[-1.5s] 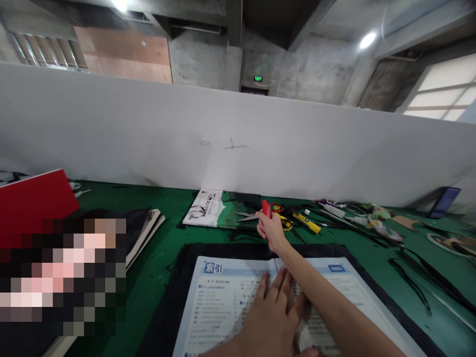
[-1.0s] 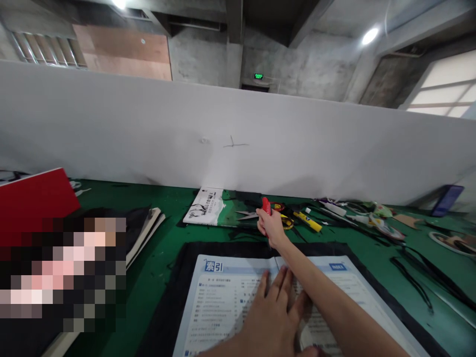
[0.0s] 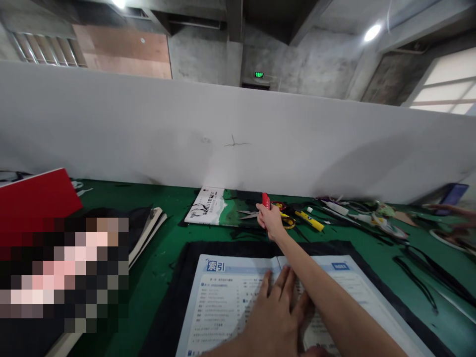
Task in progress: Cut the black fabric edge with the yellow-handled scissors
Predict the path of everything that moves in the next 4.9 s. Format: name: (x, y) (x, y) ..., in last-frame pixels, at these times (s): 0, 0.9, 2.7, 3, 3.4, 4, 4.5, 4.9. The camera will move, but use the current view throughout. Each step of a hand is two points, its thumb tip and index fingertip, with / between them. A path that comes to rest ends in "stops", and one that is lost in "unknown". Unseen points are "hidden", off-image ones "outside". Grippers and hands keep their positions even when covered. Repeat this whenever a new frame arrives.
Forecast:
red utility knife: (266, 204) (265, 203) (281, 209) (280, 209) (277, 209) stops
right hand: (257, 201)/(255, 206) (255, 200)/(254, 205) (271, 206)/(270, 216) (270, 206)/(269, 217) (268, 207)/(267, 215) (266, 206)/(265, 213) stops

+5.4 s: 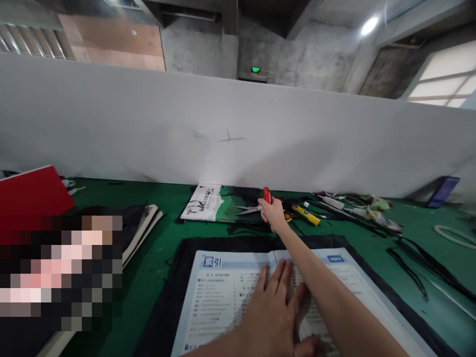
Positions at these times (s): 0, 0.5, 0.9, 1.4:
red utility knife: (268, 198) (278, 194) (265, 224) (278, 231)
left hand: (325, 352)/(308, 281) (313, 330)/(308, 282) (300, 321)/(306, 283) (305, 324)/(307, 283)
right hand: (259, 196)/(259, 201) (265, 188)/(263, 197) (265, 231)/(268, 229) (283, 243)/(282, 241)

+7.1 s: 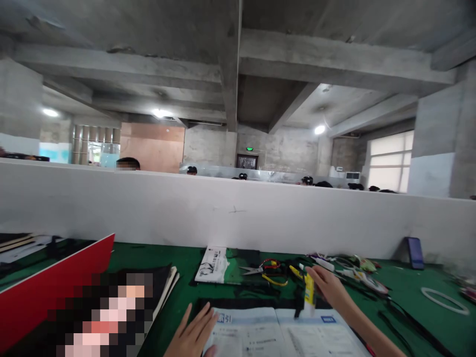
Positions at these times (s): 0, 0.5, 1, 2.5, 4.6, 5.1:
yellow glue stick: (309, 290) (291, 315) (263, 353) outside hidden outside
open blue and white book: (283, 337) (283, 337) (283, 337) (283, 337) (283, 337) outside

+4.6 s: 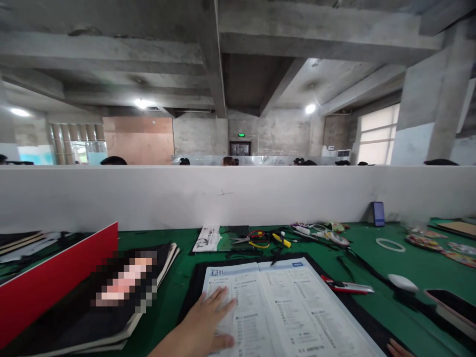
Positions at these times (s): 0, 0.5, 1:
yellow glue stick: hidden (370, 329) (381, 336)
left hand: (234, 347)/(235, 300) outside/(298, 308) outside/(303, 309)

